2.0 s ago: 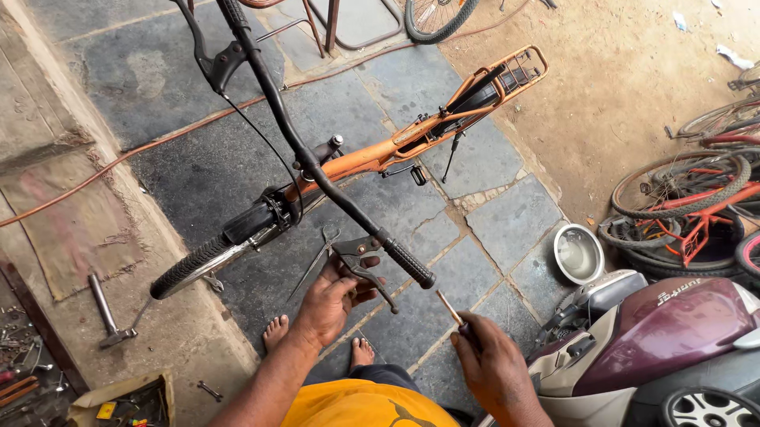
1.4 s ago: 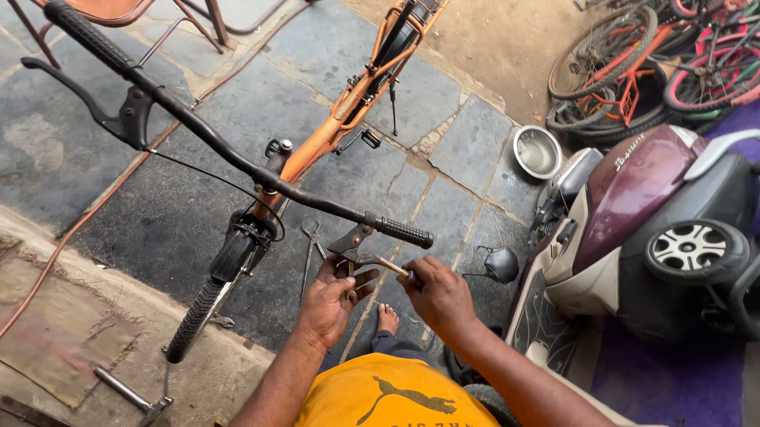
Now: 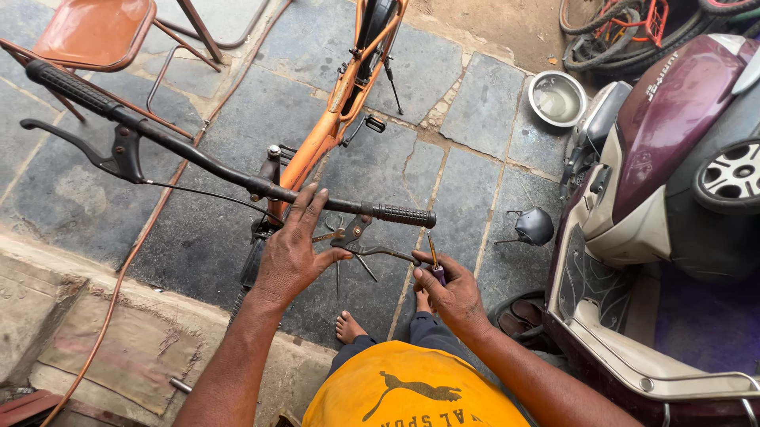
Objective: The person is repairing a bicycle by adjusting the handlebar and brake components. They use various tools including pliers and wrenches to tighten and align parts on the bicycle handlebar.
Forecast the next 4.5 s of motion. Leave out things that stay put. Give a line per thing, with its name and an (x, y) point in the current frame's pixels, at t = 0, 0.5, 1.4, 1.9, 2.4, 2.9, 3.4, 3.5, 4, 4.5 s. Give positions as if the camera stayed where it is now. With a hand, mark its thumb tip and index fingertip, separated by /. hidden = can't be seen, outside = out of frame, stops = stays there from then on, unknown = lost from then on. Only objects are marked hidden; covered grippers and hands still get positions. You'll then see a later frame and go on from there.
purple-handled screwdriver: (436, 264) (445, 234) (444, 237) (434, 257) (433, 256) (457, 261) (459, 244) (456, 244) (424, 251) (426, 254)
small steel wrench: hidden hidden hidden hidden hidden (334, 316) (358, 281) (357, 280) (339, 277) hidden
left hand: (350, 260)/(324, 192) (348, 263)/(323, 191) (345, 266)/(324, 192) (345, 265)/(324, 192) (347, 265)/(323, 195) (328, 297)/(337, 286) (357, 264)/(362, 244) (356, 262)/(361, 244) (345, 274)/(350, 265) (352, 263)/(325, 192)
right hand: (417, 273)/(416, 257) (420, 245)/(426, 240) (420, 248)/(426, 241) (414, 267)/(421, 261) (415, 268)/(422, 260) (441, 266)/(443, 261) (448, 256)/(451, 248) (445, 256)/(447, 249) (408, 261)/(419, 257) (408, 259)/(417, 255)

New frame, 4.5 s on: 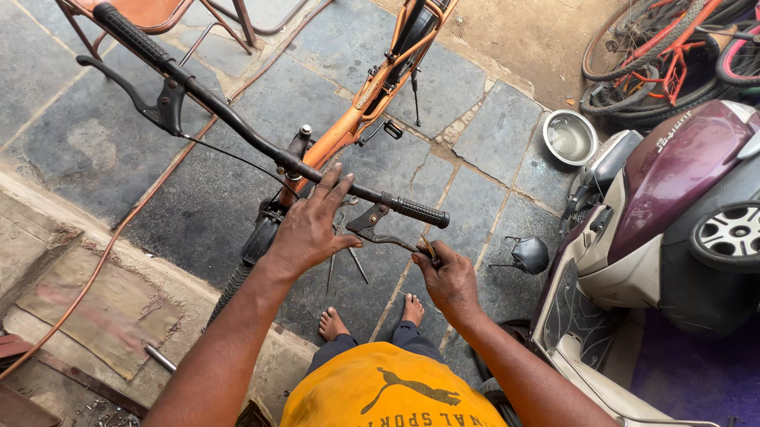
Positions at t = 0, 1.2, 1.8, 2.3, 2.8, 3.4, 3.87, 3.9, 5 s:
orange bicycle: (327, 147) (344, 141) (345, 145) (346, 143) (348, 139) (348, 135) (317, 144) (317, 144) (339, 164)
purple-handled screwdriver: (432, 254) (449, 233) (446, 268) (442, 260) (441, 266) (445, 273) (461, 277) (460, 275) (398, 357)
left hand: (361, 249)/(349, 175) (363, 250)/(352, 175) (364, 252)/(352, 173) (362, 252)/(355, 172) (364, 252)/(353, 170) (364, 248)/(353, 168) (380, 286)/(348, 246) (386, 291)/(360, 253) (356, 321)/(377, 336)
right hand: (415, 255)/(423, 254) (426, 241)/(436, 239) (424, 269)/(424, 260) (424, 252)/(423, 251) (421, 261)/(420, 255) (429, 274)/(424, 253) (443, 267)/(443, 254) (441, 269)/(440, 257) (446, 250)/(433, 248)

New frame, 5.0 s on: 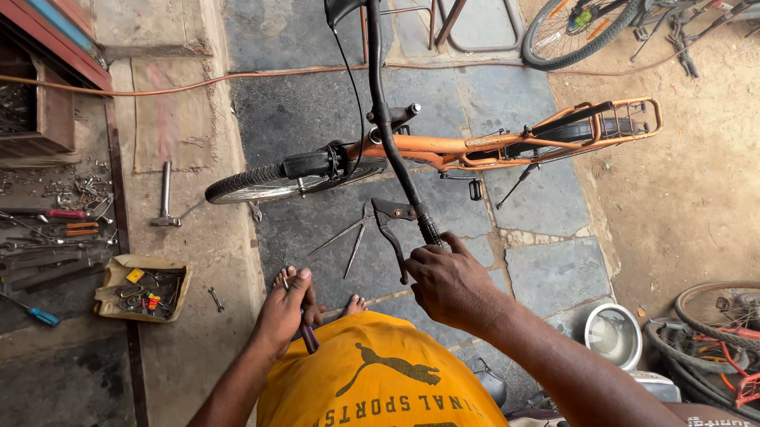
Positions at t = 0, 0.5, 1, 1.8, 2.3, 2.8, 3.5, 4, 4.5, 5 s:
orange bicycle: (410, 147) (422, 144) (432, 143) (351, 125) (342, 102) (368, 104) (366, 103) (345, 129) (325, 153) (430, 157)
purple-handled screwdriver: (305, 331) (318, 321) (299, 321) (214, 345) (186, 313) (196, 323) (199, 310) (202, 346) (200, 340) (150, 318)
small steel wrench: hidden hidden hidden (205, 320) (186, 280) (202, 299) (202, 287) (197, 324) (193, 332) (146, 321)
left hand: (305, 272)/(308, 300) (330, 267)/(330, 298) (305, 289)/(310, 287) (218, 323)/(225, 314) (195, 294)/(203, 289) (208, 306)/(216, 304) (208, 293)/(217, 291) (210, 326)/(213, 323) (210, 334)/(214, 332) (161, 333)/(132, 315)
right hand: (422, 288)/(414, 277) (418, 286)/(411, 268) (416, 299)/(417, 289) (351, 223)/(354, 202) (369, 202)/(377, 198) (426, 193)/(429, 220) (426, 192)/(431, 218) unknown

